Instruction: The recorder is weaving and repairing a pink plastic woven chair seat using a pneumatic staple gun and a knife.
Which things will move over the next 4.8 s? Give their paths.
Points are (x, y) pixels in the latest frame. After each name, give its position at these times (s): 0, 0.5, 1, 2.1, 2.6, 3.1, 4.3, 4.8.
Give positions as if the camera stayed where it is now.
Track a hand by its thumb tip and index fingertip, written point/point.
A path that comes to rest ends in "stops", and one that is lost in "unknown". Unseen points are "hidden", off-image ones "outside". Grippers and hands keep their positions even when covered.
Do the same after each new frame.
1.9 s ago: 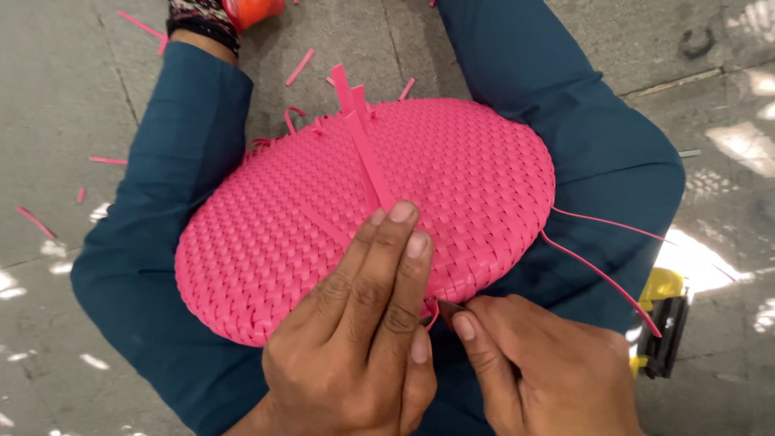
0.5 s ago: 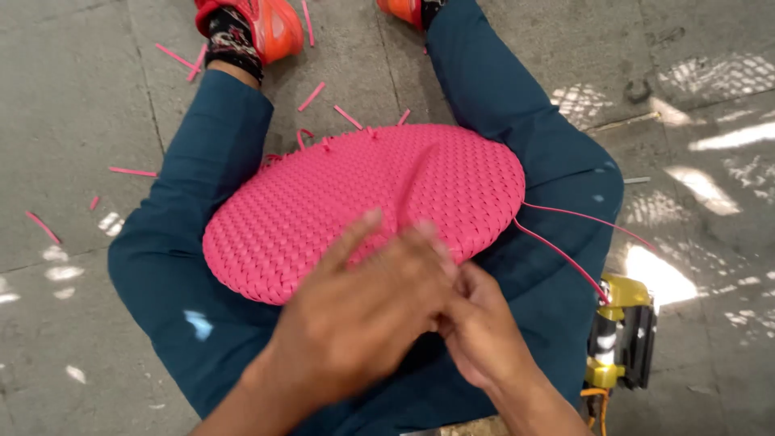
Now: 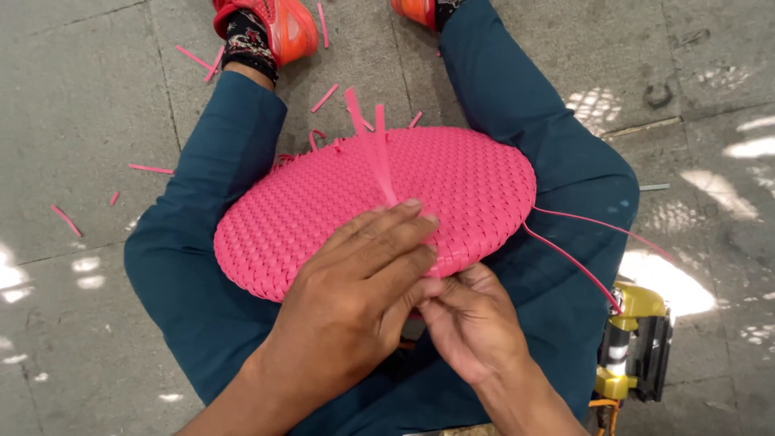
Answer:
pink woven chair seat: (375, 212) (369, 211) (354, 212) (362, 212) (336, 213) (335, 207) (348, 196) (323, 210)
yellow pneumatic staple gun: (633, 339) (633, 339) (633, 339) (633, 339) (633, 339) (633, 339) (633, 339) (671, 306)
left hand: (428, 287)/(430, 251) (419, 331)/(424, 305) (414, 286)/(390, 240) (419, 356)/(405, 338) (412, 273)/(419, 254) (406, 271)/(410, 253) (427, 268)/(435, 262) (413, 268)/(422, 264)
right hand: (435, 274)/(431, 251) (443, 290)/(424, 299) (467, 271)/(477, 311) (471, 309)/(477, 335) (432, 276)/(453, 268) (448, 241)/(481, 246) (427, 281)/(430, 282) (637, 320)/(683, 295)

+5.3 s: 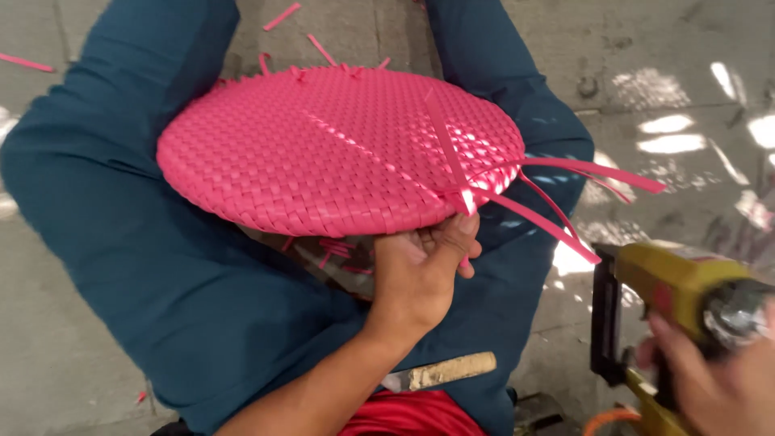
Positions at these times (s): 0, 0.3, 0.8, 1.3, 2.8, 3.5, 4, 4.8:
pink woven chair seat: (340, 151) (338, 147) (314, 146) (314, 158) (427, 115) (448, 103) (432, 106) (413, 114)
yellow pneumatic staple gun: (678, 312) (659, 256) (588, 175) (552, 181) (556, 273) stops
wooden-handled knife: (442, 372) (442, 372) (442, 372) (442, 372) (404, 348) (473, 215) (445, 273) (448, 329)
left hand: (472, 217)/(472, 216) (471, 223)/(476, 219) (471, 230)/(465, 225) (461, 244)/(457, 240) (473, 207)/(476, 114) (459, 194)/(478, 102) (457, 225)/(480, 176) (471, 192)/(499, 158)
right hand: (655, 317)/(672, 300) (667, 313)/(677, 367) (565, 177)/(579, 179) (520, 171)/(518, 143) (419, 354)/(424, 341) (482, 225)/(478, 211) (466, 287)/(466, 280) (439, 225)/(411, 229)

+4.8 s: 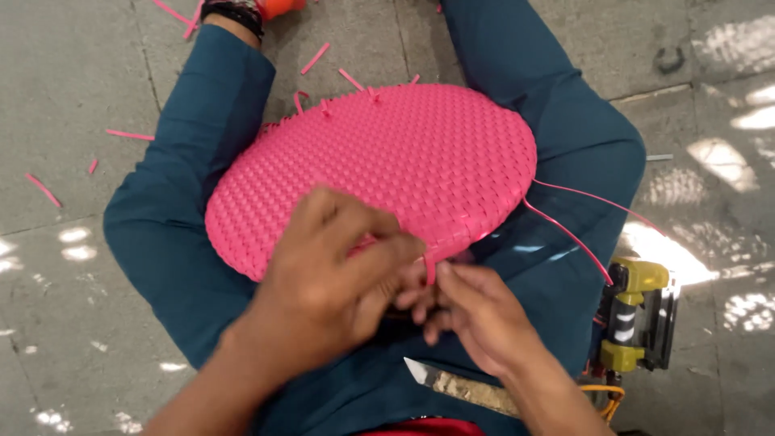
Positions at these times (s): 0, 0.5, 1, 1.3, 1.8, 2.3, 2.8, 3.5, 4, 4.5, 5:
pink woven chair seat: (371, 184) (370, 189) (376, 187) (379, 183) (340, 189) (335, 187) (361, 194) (321, 207) (326, 206) (336, 205) (342, 197)
yellow pneumatic staple gun: (637, 315) (637, 315) (637, 315) (637, 315) (637, 315) (637, 315) (637, 315) (637, 315) (647, 313) outside (430, 298)
left hand: (399, 274)/(416, 242) (401, 210)/(403, 201) (399, 275)/(413, 250) (397, 289)/(408, 275) (404, 286)/(368, 244) (392, 262)/(365, 230) (397, 323)/(375, 304) (412, 278)/(436, 317) (435, 278)/(427, 314) (453, 285)/(446, 316) (457, 287)/(479, 294)
right hand: (437, 277)/(411, 281) (421, 261)/(416, 247) (431, 262)/(435, 220) (430, 283)/(402, 293) (443, 268)/(450, 300) (444, 295)/(456, 325) (477, 310)/(473, 330) (628, 291)/(664, 288) (648, 309)/(684, 303) outside (678, 349)/outside

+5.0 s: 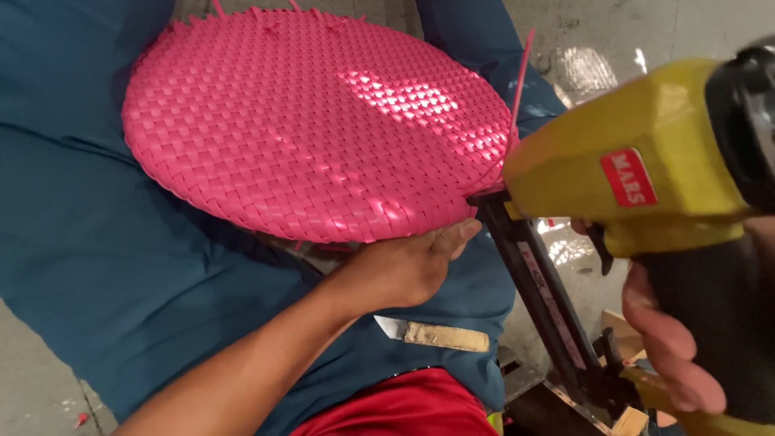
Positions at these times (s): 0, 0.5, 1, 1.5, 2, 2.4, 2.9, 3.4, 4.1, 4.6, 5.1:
pink woven chair seat: (318, 126) (320, 151) (355, 141) (409, 135) (420, 118) (431, 112) (429, 109) (449, 118) (407, 124) (395, 118) (446, 148)
yellow pneumatic staple gun: (642, 206) (537, 252) (515, 262) (556, 254) stops
wooden-handled knife: (435, 334) (435, 334) (435, 334) (413, 342) (469, 292) (481, 222) (485, 214) (480, 267) (474, 330) (474, 330) hidden
left hand: (464, 233)/(464, 243) (464, 250)/(446, 277) (432, 241)/(468, 191) (487, 253)/(475, 161) (459, 221)/(468, 150) (458, 217)/(463, 150) (451, 217)/(460, 148) (461, 238)/(460, 192) (467, 269)/(485, 248) (445, 275)/(458, 254) (481, 212)/(523, 130)

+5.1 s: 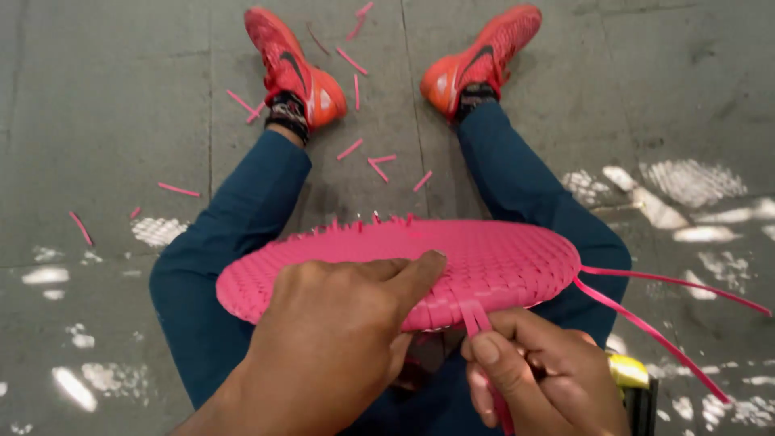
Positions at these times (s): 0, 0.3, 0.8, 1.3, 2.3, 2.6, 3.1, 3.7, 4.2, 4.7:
pink woven chair seat: (398, 274) (388, 260) (395, 237) (395, 240) (397, 264) (395, 263) (384, 211) (383, 209) (367, 229) (356, 241)
yellow pneumatic staple gun: (631, 388) (631, 388) (631, 388) (631, 388) (631, 388) (631, 388) (631, 388) (631, 388) (654, 396) (663, 399)
left hand: (406, 323)/(434, 259) (399, 305)/(423, 251) (413, 250)/(419, 204) (406, 254)/(411, 202) (438, 289)/(412, 247) (417, 290)/(417, 238) (424, 230)/(408, 171) (430, 199)/(392, 181) (420, 189)/(383, 172) (419, 190)/(377, 172)
right hand: (478, 336)/(469, 348) (467, 313)/(448, 327) (450, 264)/(430, 280) (427, 269)/(412, 291) (484, 345)/(472, 353) (439, 324)/(423, 327) (422, 216)/(409, 221) (413, 201)/(404, 213) (576, 341)/(567, 322) (616, 429)/(674, 425)

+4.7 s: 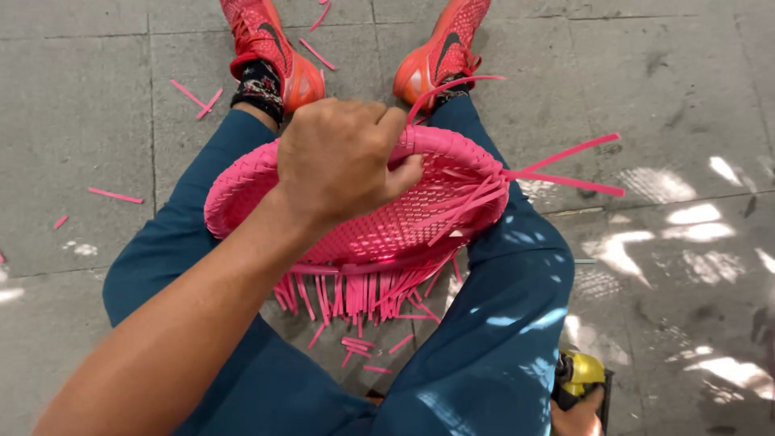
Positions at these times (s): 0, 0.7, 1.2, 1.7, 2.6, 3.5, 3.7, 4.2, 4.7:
pink woven chair seat: (356, 203) (361, 204) (347, 200) (347, 198) (386, 186) (385, 194) (388, 197) (387, 208) (390, 193)
yellow pneumatic staple gun: (580, 385) (594, 320) (461, 266) (469, 261) hidden (578, 298) stops
left hand: (417, 157)/(381, 138) (432, 168)/(400, 146) (421, 169)/(395, 146) (420, 169)/(395, 144) (422, 187)/(422, 148) (392, 199)/(416, 158) (394, 197)/(416, 157) (418, 209)/(419, 164) (439, 200)/(424, 160)
right hand: (546, 418)/(590, 407) (502, 357)/(516, 318) (413, 303)/(424, 276) (411, 304)/(420, 291) unknown

